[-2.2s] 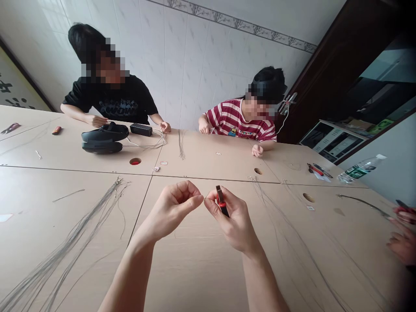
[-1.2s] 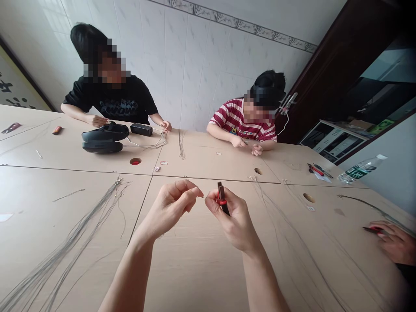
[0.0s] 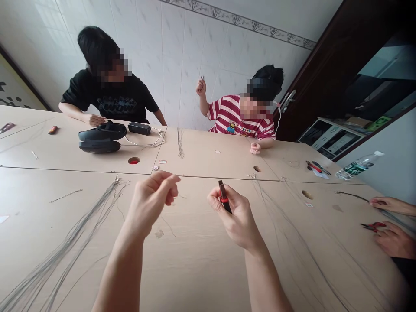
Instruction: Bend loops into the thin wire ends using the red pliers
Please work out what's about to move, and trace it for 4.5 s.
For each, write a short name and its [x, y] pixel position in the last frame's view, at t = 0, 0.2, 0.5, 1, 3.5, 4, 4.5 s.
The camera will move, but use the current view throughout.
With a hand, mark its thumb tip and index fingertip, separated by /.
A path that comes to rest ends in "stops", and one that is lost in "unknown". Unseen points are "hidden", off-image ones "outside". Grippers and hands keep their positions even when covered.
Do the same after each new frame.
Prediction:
red and black pliers: [224, 198] [216, 199] [208, 197] [213, 217] [230, 204] [223, 204] [223, 207]
thin gray wire: [170, 227] [169, 227] [162, 232] [189, 229] [189, 248] stops
left hand: [177, 179]/[177, 187] [177, 179]/[177, 188] [189, 181]/[188, 191] [210, 189]/[207, 198] unknown
right hand: [210, 197]/[214, 207] [205, 199]/[211, 209] [195, 199]/[197, 204] [204, 227]/[198, 222] [219, 206]/[220, 207] [213, 207]/[214, 207] [213, 211]/[214, 212]

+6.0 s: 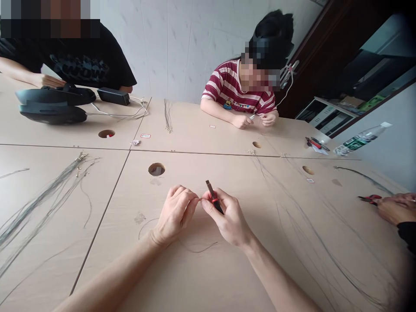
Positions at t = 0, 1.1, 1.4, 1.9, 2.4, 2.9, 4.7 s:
thin gray wire: [185, 245] [185, 245] [185, 246] [184, 246] [184, 246] [173, 240] [284, 213]
left hand: [193, 199]/[198, 204] [192, 201]/[196, 206] [192, 202]/[196, 207] [190, 204]/[195, 206] [188, 198]/[196, 202] [203, 201]/[206, 209] [270, 133]/[266, 134]
right hand: [203, 200]/[206, 206] [203, 203]/[205, 209] [203, 203]/[205, 208] [204, 203]/[204, 208] [206, 202]/[204, 206] [211, 204]/[211, 212] unknown

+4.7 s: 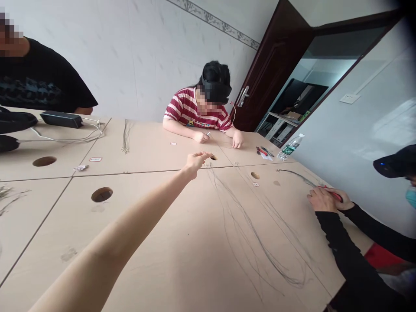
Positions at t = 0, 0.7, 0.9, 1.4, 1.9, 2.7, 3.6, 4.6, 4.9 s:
red and black pliers: hidden [296, 299] [296, 300] [263, 276] [225, 248] [157, 246] stops
thin gray wire: [224, 221] [227, 234] [229, 237] [226, 238] hidden hidden hidden hidden hidden
left hand: [210, 152]/[209, 153] [208, 161]/[205, 159] [206, 160]/[203, 158] [177, 179]/[180, 179] outside outside/[23, 239] [24, 242]/[7, 254] [6, 212]/[4, 207] [30, 197]/[26, 194]

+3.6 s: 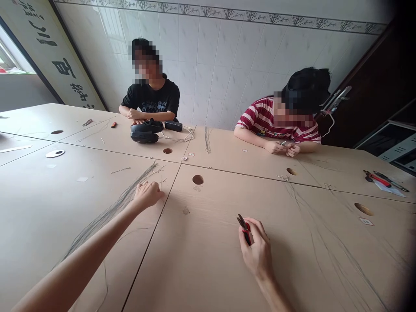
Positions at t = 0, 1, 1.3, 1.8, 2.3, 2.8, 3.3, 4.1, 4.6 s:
red and black pliers: [244, 228] [244, 230] [245, 229] [215, 185] [171, 162] [155, 167] [156, 166] [187, 156] [231, 188]
thin gray wire: hidden hidden hidden hidden hidden [130, 210] [131, 207] [159, 166] [181, 183]
left hand: [164, 191]/[158, 194] [156, 172]/[154, 169] [163, 167]/[160, 165] [163, 165]/[161, 164] [160, 164]/[158, 164] [154, 175]/[151, 177] [154, 175]/[150, 177] [160, 183]/[164, 179] [163, 180]/[168, 174]
right hand: [243, 227]/[241, 223] [242, 228]/[240, 224] [242, 228]/[239, 224] [208, 188]/[207, 189] [167, 171]/[167, 168] [158, 174]/[156, 170] [155, 172]/[157, 169] [176, 153]/[183, 155] [226, 183]/[230, 185]

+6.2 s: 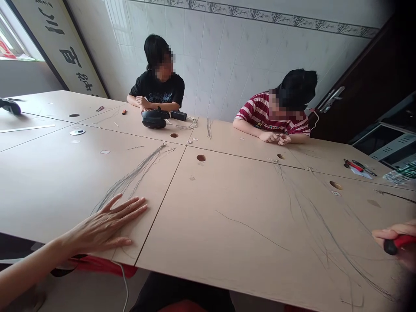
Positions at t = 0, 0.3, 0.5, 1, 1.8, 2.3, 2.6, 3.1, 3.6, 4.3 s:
red and black pliers: hidden hidden [257, 185] [244, 171] [248, 156] [245, 149] [244, 151] [238, 154] [242, 154] [235, 157]
thin gray wire: hidden hidden [241, 211] [242, 201] [243, 188] [242, 174] [239, 174] [239, 182] [242, 190] [240, 192]
left hand: [130, 239]/[145, 208] [148, 213]/[161, 191] [204, 184]/[212, 180] [233, 168]/[235, 171] [233, 150]/[231, 158] [228, 148]/[226, 157] [228, 145]/[226, 153] [227, 146]/[226, 154] [229, 150]/[233, 152] [230, 148]/[230, 152]

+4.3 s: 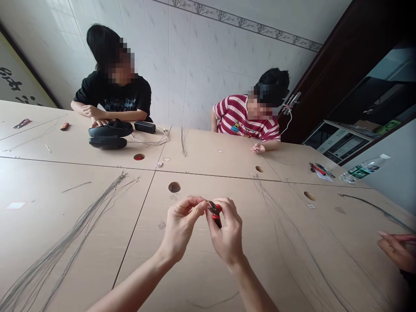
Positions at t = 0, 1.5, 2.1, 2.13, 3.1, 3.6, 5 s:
red and black pliers: [215, 212] [216, 217] [216, 220] [216, 220] [220, 215] [222, 213] [227, 219]
thin gray wire: [228, 297] [241, 280] [241, 282] [241, 282] [236, 269] [236, 268] [233, 260]
left hand: [206, 203]/[207, 206] [204, 209]/[201, 218] [205, 210]/[201, 219] [205, 211]/[201, 219] [206, 213]/[203, 221] [207, 210]/[204, 218] [202, 209]/[202, 216]
right hand: [211, 210]/[208, 211] [213, 216]/[205, 214] [215, 217]/[209, 220] [215, 217]/[209, 220] [212, 214]/[214, 220] [213, 213]/[215, 221] [217, 216]/[219, 223]

